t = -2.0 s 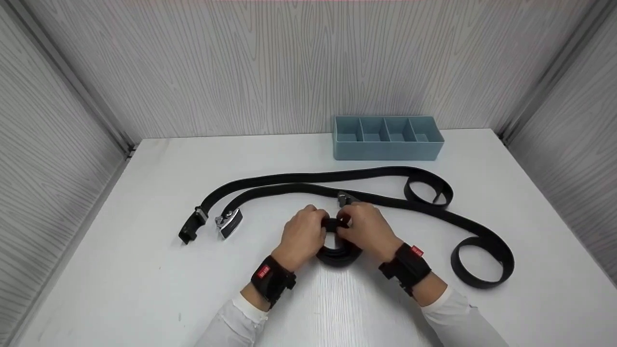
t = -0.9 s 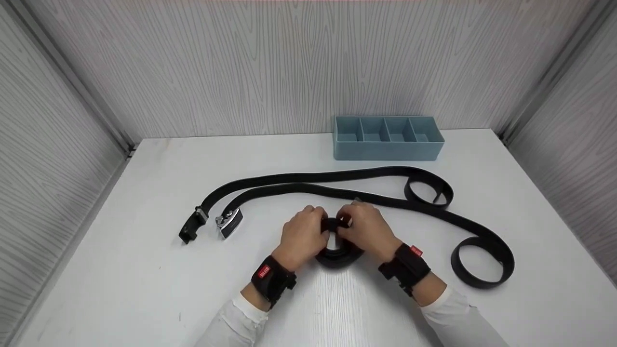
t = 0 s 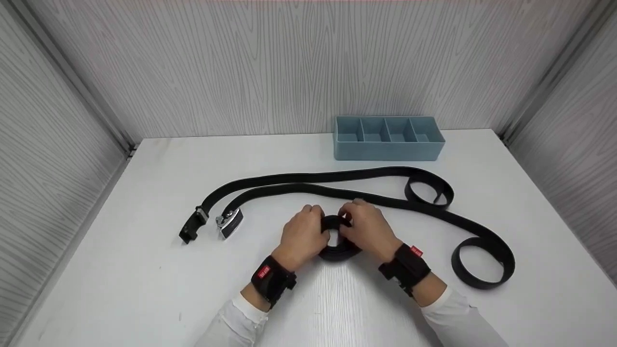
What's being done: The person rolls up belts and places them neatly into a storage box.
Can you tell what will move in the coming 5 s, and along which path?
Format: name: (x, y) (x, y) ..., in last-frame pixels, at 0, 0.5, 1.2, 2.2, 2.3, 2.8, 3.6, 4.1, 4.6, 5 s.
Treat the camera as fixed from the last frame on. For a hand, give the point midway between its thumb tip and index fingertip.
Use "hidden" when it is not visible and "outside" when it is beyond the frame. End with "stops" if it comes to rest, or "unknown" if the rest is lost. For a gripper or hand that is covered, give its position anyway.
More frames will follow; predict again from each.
left hand: (320, 222) (317, 218) (318, 221) (319, 221) (320, 222) (318, 220) (319, 219) (320, 220) (318, 215) (322, 203)

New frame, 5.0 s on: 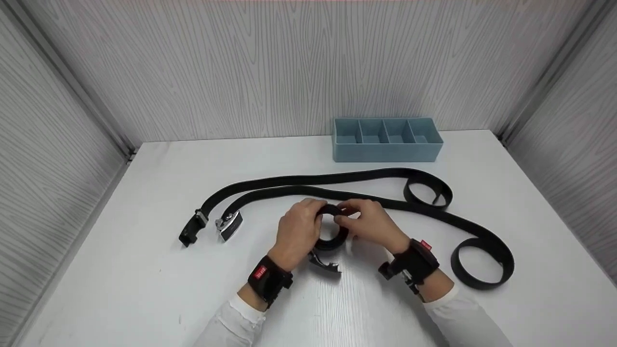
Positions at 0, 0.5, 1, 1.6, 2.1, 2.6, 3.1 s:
black belt with silver buckle: (330, 244) (327, 221) (331, 200) (332, 200) (339, 214) (348, 184) (410, 115)
left hand: (321, 205) (313, 190) (312, 177) (315, 177) (330, 203) (315, 182) (316, 189)
right hand: (331, 209) (334, 193) (343, 179) (344, 180) (338, 203) (358, 172) (417, 104)

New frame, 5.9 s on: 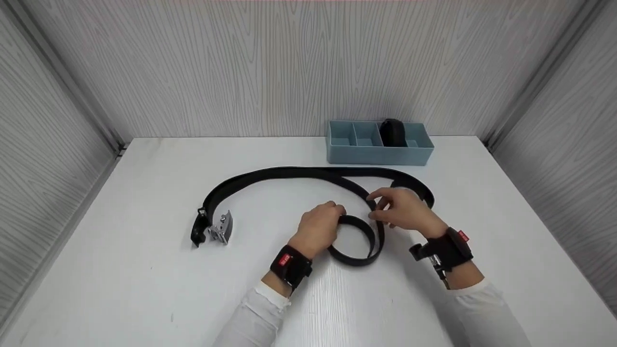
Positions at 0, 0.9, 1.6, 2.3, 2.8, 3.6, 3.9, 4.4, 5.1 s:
black belt with shiny plate buckle: (359, 191) (348, 183) (348, 193) (342, 188) (343, 185) (342, 197) (342, 192) (342, 197) (341, 197)
left hand: (335, 215) (332, 192) (335, 196) (327, 191) (331, 189) (332, 197) (332, 192) (333, 198) (332, 197)
right hand: (363, 204) (350, 187) (350, 193) (346, 186) (347, 184) (342, 197) stops

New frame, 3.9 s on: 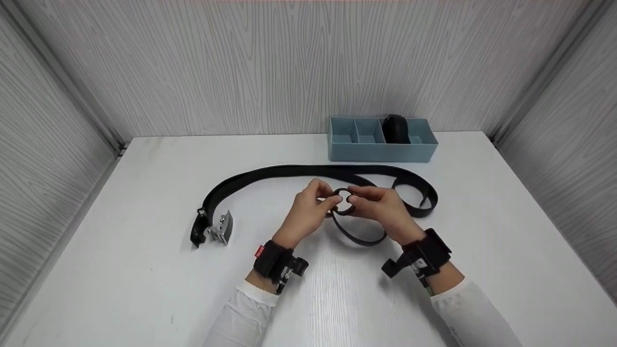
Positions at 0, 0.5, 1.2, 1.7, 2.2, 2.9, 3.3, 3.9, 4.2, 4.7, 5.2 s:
black belt with shiny plate buckle: (343, 191) (343, 196) (342, 196) (343, 202) (341, 199) (340, 200) (340, 207) (337, 196) (337, 202) (337, 195) (340, 191)
left hand: (333, 191) (334, 197) (333, 197) (334, 201) (330, 203) (329, 203) (330, 206) (325, 198) (327, 201) (326, 198) (328, 194)
right hand: (345, 189) (344, 194) (343, 191) (338, 198) (342, 197) (343, 199) (340, 207) (340, 197) (338, 199) (340, 195) (344, 189)

